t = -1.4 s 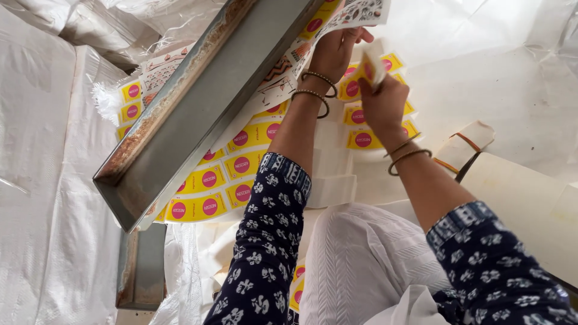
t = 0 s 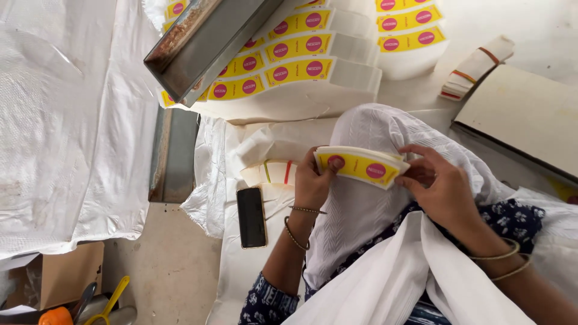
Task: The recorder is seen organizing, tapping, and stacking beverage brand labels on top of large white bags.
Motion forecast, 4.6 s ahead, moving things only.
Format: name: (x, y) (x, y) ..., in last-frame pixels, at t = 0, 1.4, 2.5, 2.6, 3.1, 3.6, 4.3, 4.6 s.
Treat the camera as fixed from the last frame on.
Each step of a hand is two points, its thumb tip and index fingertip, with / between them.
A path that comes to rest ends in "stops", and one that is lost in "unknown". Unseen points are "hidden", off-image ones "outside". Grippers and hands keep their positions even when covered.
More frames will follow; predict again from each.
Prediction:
stack of yellow Nescafe labels: (361, 167) (360, 162) (369, 163) (368, 169) (380, 164) (379, 165) outside outside
left hand: (342, 159)/(335, 154) (341, 161)/(333, 143) (345, 159)/(341, 130) (363, 137)/(352, 106) (355, 130)/(352, 113) (356, 169)/(360, 152) (459, 103)/(465, 82) (529, 127)/(536, 114)
right hand: (398, 182)/(398, 156) (375, 173)/(374, 153) (364, 171)/(370, 155) (366, 173)/(371, 158) (401, 178)/(390, 143) (408, 177)/(406, 163) outside outside

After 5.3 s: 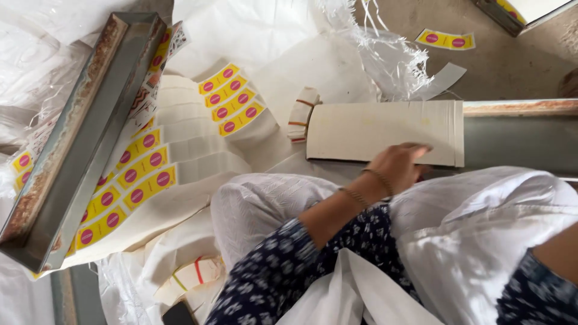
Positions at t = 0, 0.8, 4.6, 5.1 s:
left hand: (427, 170)/(425, 151) (461, 169)/(459, 117) unknown
right hand: (460, 119)/(481, 127) (466, 112)/(463, 122) (231, 115)/(237, 88) (233, 115)/(237, 87)

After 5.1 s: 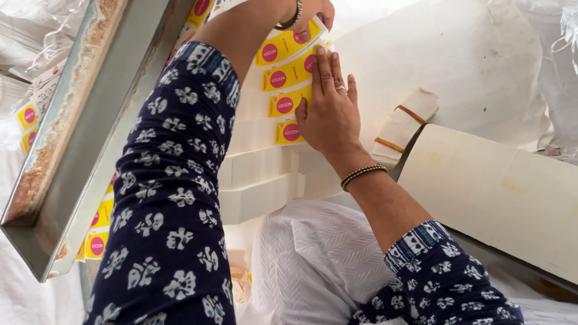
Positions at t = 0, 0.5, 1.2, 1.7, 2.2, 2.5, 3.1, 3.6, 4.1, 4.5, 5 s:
stack of yellow Nescafe labels: (289, 43) (303, 50) (300, 49) (289, 53) (274, 58) (264, 62) (282, 60) (290, 54) (300, 69) (298, 82) (320, 89)
left hand: (305, 41)/(325, 26) (337, 33)/(329, 31) (337, 45)/(334, 32) unknown
right hand: (303, 104)/(320, 59) (315, 79)/(329, 53) (328, 79)/(338, 58) (333, 61)/(343, 48) (350, 56)/(328, 53) (328, 64)/(298, 66) (291, 56)/(297, 58) (308, 67)/(319, 63) (293, 71)/(298, 67) (308, 107)/(307, 96) (317, 103)/(323, 93)

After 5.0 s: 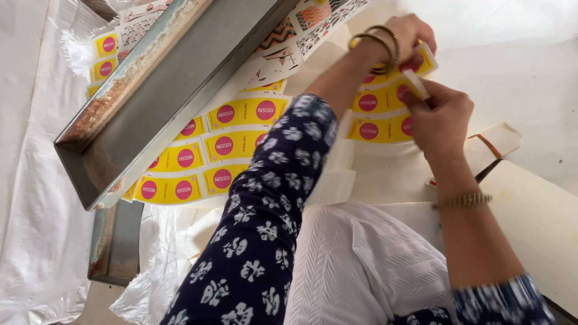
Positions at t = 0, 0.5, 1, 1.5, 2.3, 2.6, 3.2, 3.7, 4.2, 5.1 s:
stack of yellow Nescafe labels: (397, 81) (398, 96) (389, 95) (390, 97) (435, 201) (468, 280) (459, 295) (342, 322) (337, 313) (355, 317)
left hand: (416, 62)/(429, 52) (409, 61)/(425, 55) (361, 62)/(355, 21) (314, 106)/(296, 61) (398, 194)/(393, 171) (431, 292)/(426, 263) outside/(444, 299) outside outside/(287, 303) (341, 323)/(323, 275)
right hand: (402, 90)/(406, 84) (381, 102)/(393, 90) (373, 102)/(381, 95) (378, 105)/(400, 93) (447, 201)/(450, 177) (472, 282)/(493, 275) (474, 311)/(464, 275) outside/(335, 317) outside/(338, 313) outside/(366, 308)

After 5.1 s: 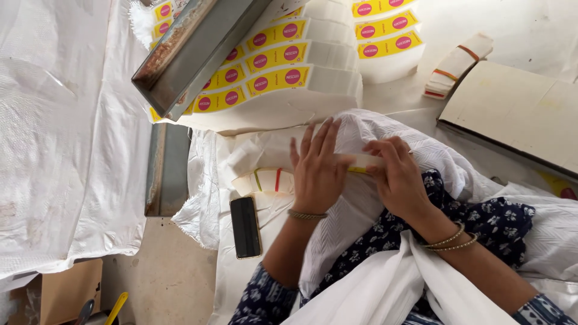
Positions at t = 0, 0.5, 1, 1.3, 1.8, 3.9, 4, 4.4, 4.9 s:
stack of yellow Nescafe labels: (361, 164) (362, 153) outside outside outside hidden hidden hidden hidden
left hand: (350, 154)/(335, 121) (358, 156)/(364, 143) (508, 137)/(522, 108) (501, 133)/(510, 109) (574, 178)/(576, 164) (386, 56)/(384, 31) (383, 55)/(385, 24) (379, 67)/(379, 42) (383, 44)/(380, 28)
right hand: (365, 161)/(368, 148) (379, 173)/(378, 154) outside outside outside unknown

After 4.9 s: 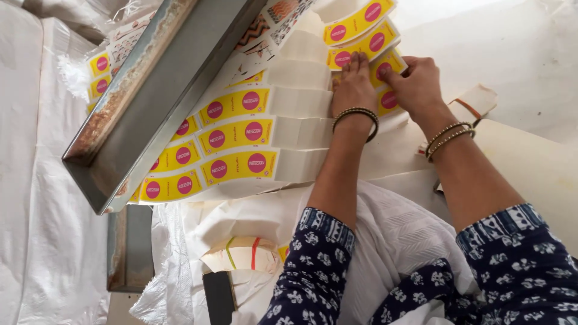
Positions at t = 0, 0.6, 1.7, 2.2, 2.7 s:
left hand: (366, 76)/(361, 54) (368, 84)/(373, 50) (367, 84)/(361, 52) (387, 40)/(345, 9) (371, 50)/(345, 3)
right hand: (378, 69)/(382, 70) (387, 69)/(390, 63) (414, 12)/(411, 38) outside/(375, 19) outside/(397, 16)

